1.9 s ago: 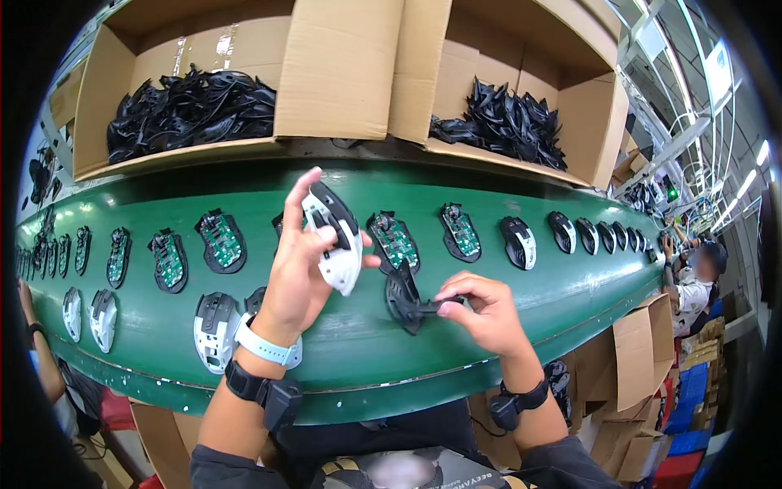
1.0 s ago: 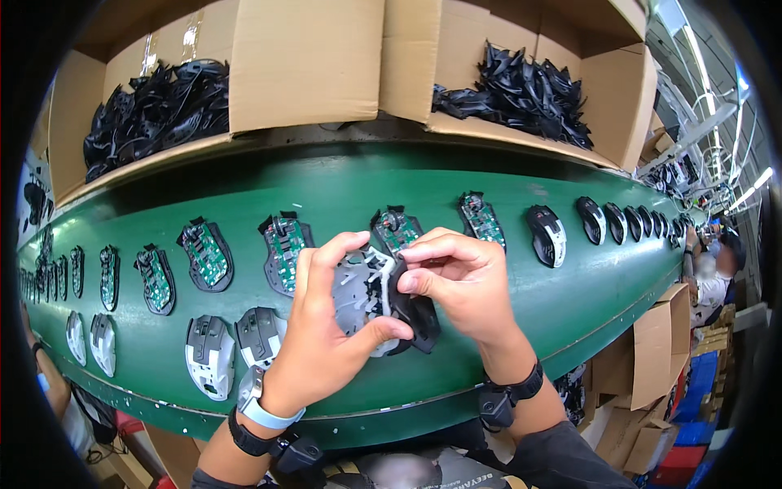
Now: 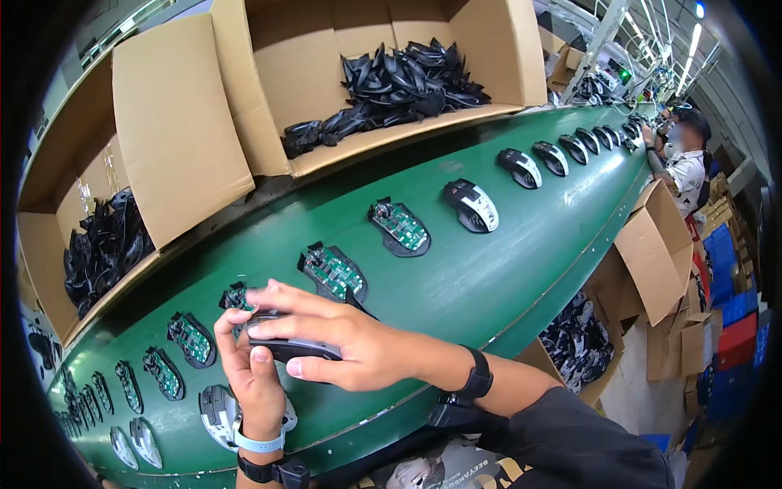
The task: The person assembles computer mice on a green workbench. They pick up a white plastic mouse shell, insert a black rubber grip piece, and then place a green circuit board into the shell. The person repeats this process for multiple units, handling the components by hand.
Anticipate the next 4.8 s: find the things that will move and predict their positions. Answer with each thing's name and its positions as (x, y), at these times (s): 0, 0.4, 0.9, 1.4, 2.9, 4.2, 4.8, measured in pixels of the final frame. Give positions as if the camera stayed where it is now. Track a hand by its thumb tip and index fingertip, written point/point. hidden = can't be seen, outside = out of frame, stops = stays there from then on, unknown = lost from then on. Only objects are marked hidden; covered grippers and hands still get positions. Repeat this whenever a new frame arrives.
white and black mouse shell: (293, 339) (399, 221) (394, 221) (442, 207) stops
black rubber grip piece: (370, 318) (370, 318) (370, 318) (369, 306) (423, 272) stops
black rubber grip piece: hidden hidden hidden hidden (402, 433) outside outside
left hand: (256, 353)/(245, 312) (266, 333)/(275, 319) (278, 347)/(285, 349) (251, 413)/(244, 417) outside outside outside
right hand: (291, 372)/(251, 326) (398, 224)/(384, 199) (390, 230)/(380, 208) (369, 332)/(374, 313) (416, 447)/(420, 420) outside outside

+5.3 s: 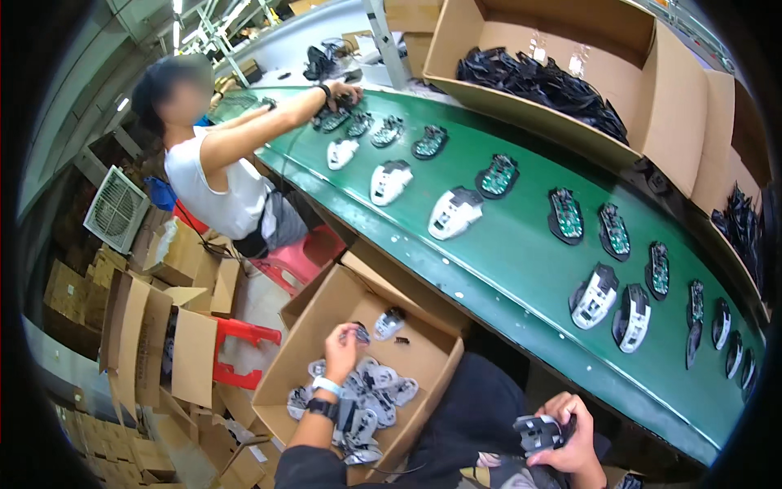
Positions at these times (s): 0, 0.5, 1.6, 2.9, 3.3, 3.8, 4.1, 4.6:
white and black mouse shell: (539, 435) (630, 398) (671, 366) (609, 442) (586, 436) (600, 431) (594, 432) (581, 429)
black rubber grip piece: (568, 429) (645, 410) (663, 437) (642, 477) (616, 444) (617, 435) (607, 428) (602, 419)
small black button piece: (360, 333) (604, 355) (648, 403) hidden hidden hidden hidden hidden
left hand: (355, 329)/(358, 328) (594, 345)/(595, 337) (640, 389)/(640, 386) (609, 455)/(617, 400) (588, 439)/(594, 395) (601, 440)/(601, 391) (606, 437)/(607, 391) (600, 429)/(594, 395)
right hand: (521, 463)/(565, 422) (601, 425)/(652, 400) (650, 412)/(675, 419) (623, 450)/(646, 461) (590, 445)/(615, 439) (624, 443)/(620, 439) (611, 436)/(606, 433) (598, 436)/(605, 421)

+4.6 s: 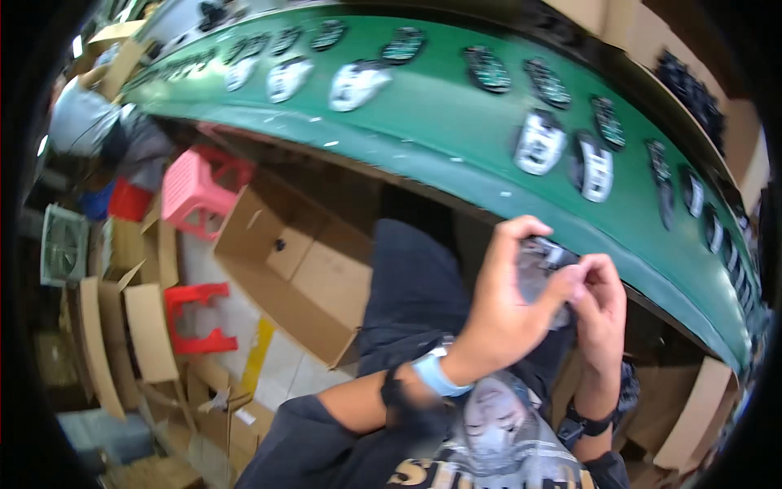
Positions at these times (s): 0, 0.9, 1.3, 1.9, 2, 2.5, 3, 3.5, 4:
black rubber grip piece: (666, 204) (666, 204) (666, 204) (666, 204) (666, 204) (666, 204) (666, 204) (691, 231) (645, 126)
white and black mouse shell: (541, 279) (619, 279) (665, 227) (649, 200) (646, 202) (606, 260) (591, 313) (641, 167) (598, 107)
black rubber grip piece: (565, 263) (603, 310) (653, 254) (643, 220) (641, 222) hidden hidden hidden hidden
left hand: (568, 276)/(543, 229) (604, 333)/(584, 242) (659, 253)/(643, 190) (644, 194)/(634, 161) (643, 208)/(636, 173) (595, 280)/(600, 239) (587, 331)/(589, 285) (618, 110)/(642, 119) (584, 70)/(599, 82)
right hand: (568, 287)/(571, 270) (586, 326)/(624, 242) (641, 263)/(657, 211) (632, 227)/(633, 195) (631, 232)/(632, 203) (594, 288)/(598, 234) (554, 352)/(589, 289) (683, 229)/(704, 225) (650, 132)/(661, 120)

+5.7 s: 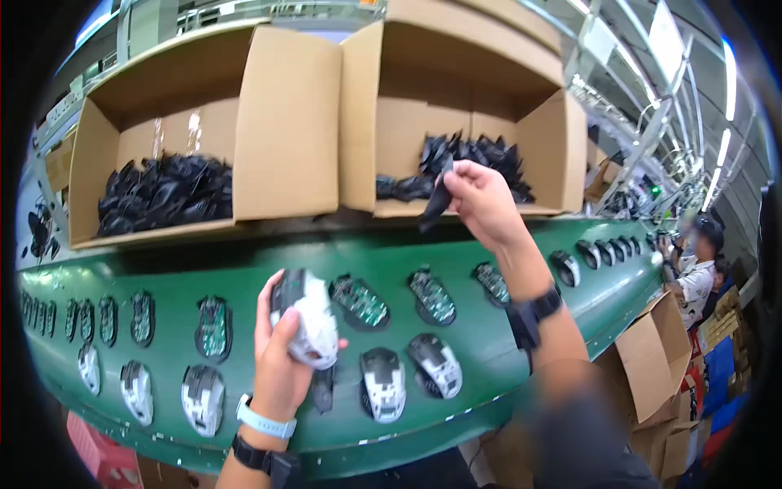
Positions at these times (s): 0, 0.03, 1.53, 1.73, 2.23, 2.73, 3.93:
white and black mouse shell: (305, 318) (306, 320) (359, 370) (364, 316) (385, 340) (382, 320) (545, 270)
black rubber grip piece: (436, 202) (424, 222) (388, 375) (382, 341) hidden hidden hidden
left hand: (292, 315)/(279, 276) (294, 315)/(284, 275) (357, 364)/(347, 314) (339, 362)/(326, 303) (323, 364)/(323, 320) (358, 368)/(353, 366) (341, 354)/(330, 355)
right hand: (443, 180)/(442, 178) (433, 205)/(431, 199) (367, 411)/(344, 324) (357, 369)/(372, 280) (366, 385)/(378, 297) (368, 327)/(366, 288) (472, 339)/(488, 295)

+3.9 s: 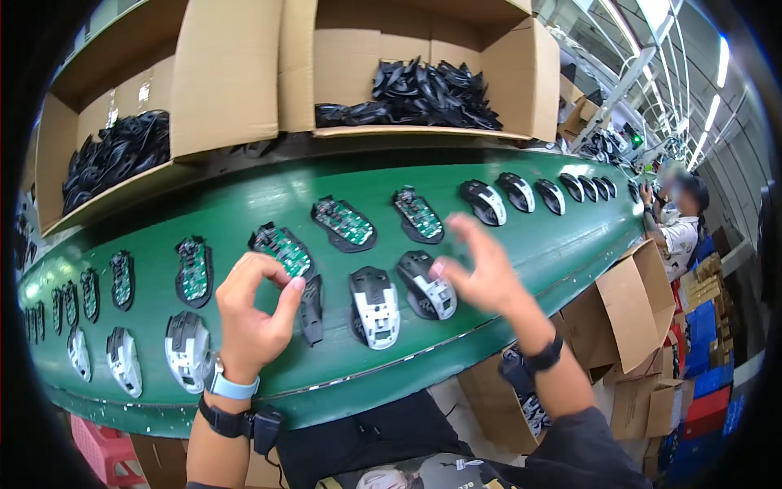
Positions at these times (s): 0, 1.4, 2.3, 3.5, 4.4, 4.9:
white and black mouse shell: (426, 285) (268, 258) (317, 226) (342, 280) (360, 256) (362, 275)
black rubber grip piece: hidden hidden hidden (360, 305) (365, 287) hidden
left hand: (294, 281)/(281, 282) (257, 258)/(261, 227) (293, 224)/(295, 195) (329, 271)/(333, 246) (316, 280)/(311, 251) (327, 301)/(308, 253)
right hand: (439, 266)/(454, 218) (376, 105)/(380, 91) (427, 75)/(423, 72) (366, 309)/(355, 289) (363, 305)/(374, 200) (360, 311)/(373, 228)

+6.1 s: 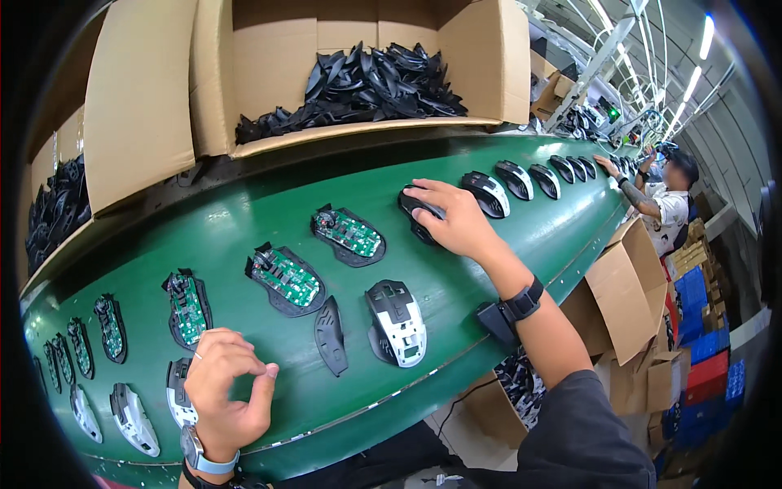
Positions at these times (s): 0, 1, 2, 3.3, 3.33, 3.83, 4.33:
white and black mouse shell: (396, 323) (409, 292) (196, 335) (203, 334) (204, 333) (200, 325) (219, 336)
black rubber grip piece: hidden hidden hidden (248, 202) (240, 237) (167, 350) (186, 363)
left hand: (268, 368)/(258, 372) (278, 379)/(271, 366) (127, 341)/(137, 284) (127, 339)/(153, 290) (125, 338)/(153, 291) (122, 318)/(148, 286) (140, 325)/(159, 293)
right hand: (421, 215)/(410, 192) (377, 335)/(402, 285) (287, 193)/(290, 185) (274, 149)/(252, 147) (263, 191)/(235, 192) (205, 351)/(181, 322) (202, 387)/(216, 362)

